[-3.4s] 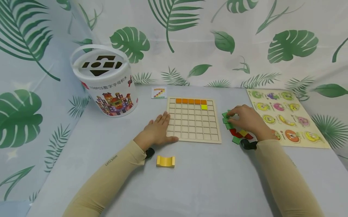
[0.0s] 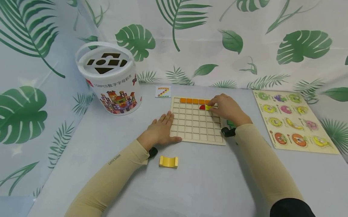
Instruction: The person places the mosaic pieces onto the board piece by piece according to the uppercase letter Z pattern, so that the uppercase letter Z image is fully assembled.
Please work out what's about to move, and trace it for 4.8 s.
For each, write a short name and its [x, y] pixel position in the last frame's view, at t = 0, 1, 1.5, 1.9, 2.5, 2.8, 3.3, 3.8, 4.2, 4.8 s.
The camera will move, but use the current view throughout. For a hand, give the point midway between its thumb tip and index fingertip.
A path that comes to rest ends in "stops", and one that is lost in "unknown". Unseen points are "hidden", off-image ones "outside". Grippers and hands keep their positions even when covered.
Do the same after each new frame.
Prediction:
yellow square mosaic piece: [238, 123] [238, 123] [238, 123] [237, 122] [222, 115] [210, 113] [203, 112] stops
right hand: [215, 109] [241, 123] [243, 124] [242, 124] [229, 116] [217, 114] [208, 112] [207, 113] [213, 114] [232, 125]

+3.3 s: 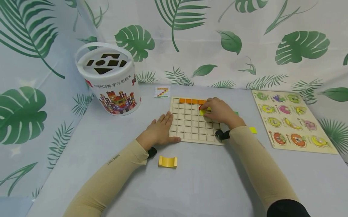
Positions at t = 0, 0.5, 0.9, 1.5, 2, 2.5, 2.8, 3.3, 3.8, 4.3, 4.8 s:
red quarter-circle mosaic piece: [252, 139] [252, 139] [252, 139] [252, 139] [252, 139] [253, 138] [251, 139] [250, 142] [238, 132] [213, 119] [196, 112]
right hand: [208, 112] [207, 113] [213, 115] [231, 125] [248, 134] [255, 140] [254, 141] [255, 143] [245, 134] [219, 120] [202, 113]

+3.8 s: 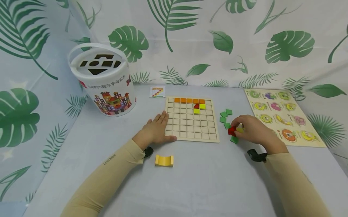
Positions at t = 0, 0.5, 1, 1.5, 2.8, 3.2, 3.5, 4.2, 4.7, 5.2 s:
red quarter-circle mosaic piece: [232, 130] [208, 117] [191, 110] stops
yellow square mosaic piece: [246, 127] [246, 127] [246, 127] [246, 127] [246, 127] [247, 127] [243, 126] [203, 119] [190, 116] [190, 116]
right hand: [238, 131] [213, 118] [197, 112] [195, 112] [244, 126] [249, 128] [247, 126] [209, 120] [196, 116] [194, 116]

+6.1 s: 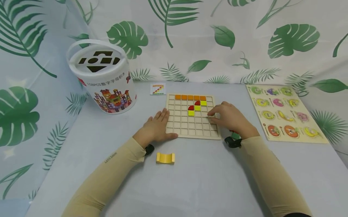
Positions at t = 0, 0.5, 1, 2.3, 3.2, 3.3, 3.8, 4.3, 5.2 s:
red quarter-circle mosaic piece: [232, 128] [232, 128] [231, 127] [226, 129] [188, 112] [186, 112] stops
right hand: [215, 119] [234, 125] [234, 129] [231, 132] [193, 114] [191, 114] [189, 114] [196, 115] [241, 126]

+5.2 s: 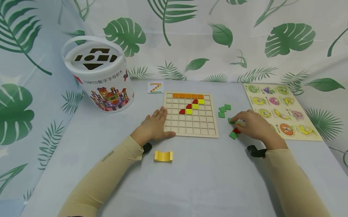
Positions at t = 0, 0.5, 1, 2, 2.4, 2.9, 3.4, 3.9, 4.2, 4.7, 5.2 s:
yellow square mosaic piece: [239, 126] [240, 126] [231, 124] [185, 117] [182, 116] stops
red quarter-circle mosaic piece: [237, 131] [237, 131] [237, 131] [237, 131] [237, 131] [237, 131] [237, 131] [237, 131] [238, 131] [235, 131] [230, 128]
right hand: [238, 124] [244, 127] [235, 125] [189, 117] [187, 116] [187, 117] [212, 122] [236, 128] [242, 130] [239, 131] [234, 131]

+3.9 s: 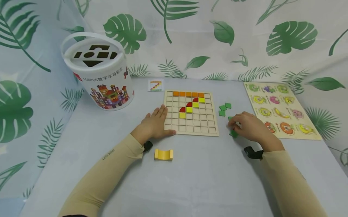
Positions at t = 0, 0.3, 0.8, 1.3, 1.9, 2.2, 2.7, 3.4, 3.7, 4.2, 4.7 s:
red quarter-circle mosaic piece: [238, 130] [238, 130] [236, 129] [231, 127] [207, 118] [189, 115] [175, 115] stops
right hand: [236, 127] [243, 129] [239, 130] [235, 130] [212, 121] [193, 117] [179, 116] [179, 116] [184, 117] [203, 125] [227, 134]

